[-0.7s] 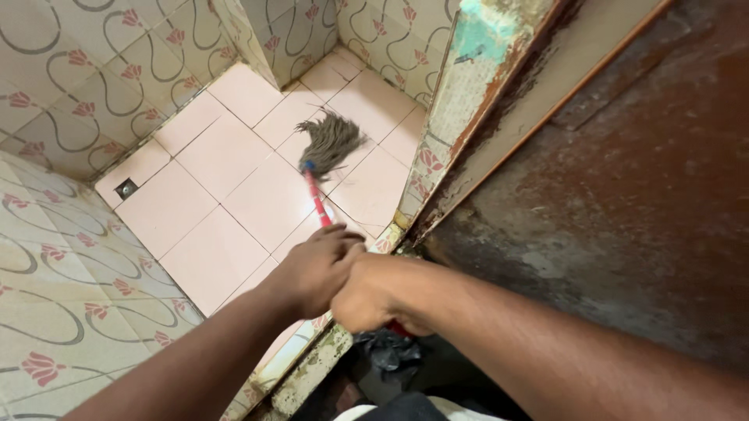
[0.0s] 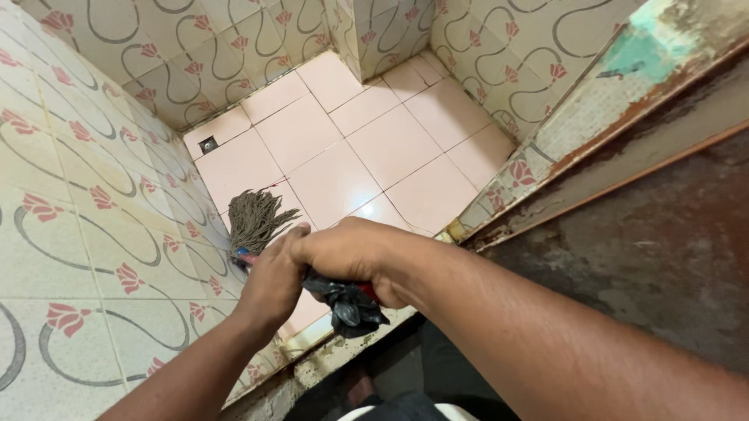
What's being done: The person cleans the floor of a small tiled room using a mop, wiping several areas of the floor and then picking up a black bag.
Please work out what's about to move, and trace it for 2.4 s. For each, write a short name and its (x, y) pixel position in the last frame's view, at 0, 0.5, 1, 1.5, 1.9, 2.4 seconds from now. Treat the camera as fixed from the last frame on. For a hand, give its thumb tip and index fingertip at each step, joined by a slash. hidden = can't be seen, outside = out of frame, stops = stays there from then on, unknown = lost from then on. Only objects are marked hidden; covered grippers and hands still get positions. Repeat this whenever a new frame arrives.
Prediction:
red-handled string mop: (258, 248) (321, 144) (340, 156) (325, 156) stops
crumpled black plastic bag: (349, 305) (390, 153) (419, 139) (406, 90) (377, 82) (388, 44)
left hand: (303, 239)/(311, 237) (342, 127)/(347, 151) (355, 126)/(356, 151) (336, 86)/(335, 108) (346, 68)/(347, 95) (349, 67)/(347, 94)
right hand: (301, 261)/(310, 280) (406, 166)/(389, 183) (406, 86)/(386, 118) (416, 49)/(386, 85) (387, 41)/(378, 41) outside/(386, 8)

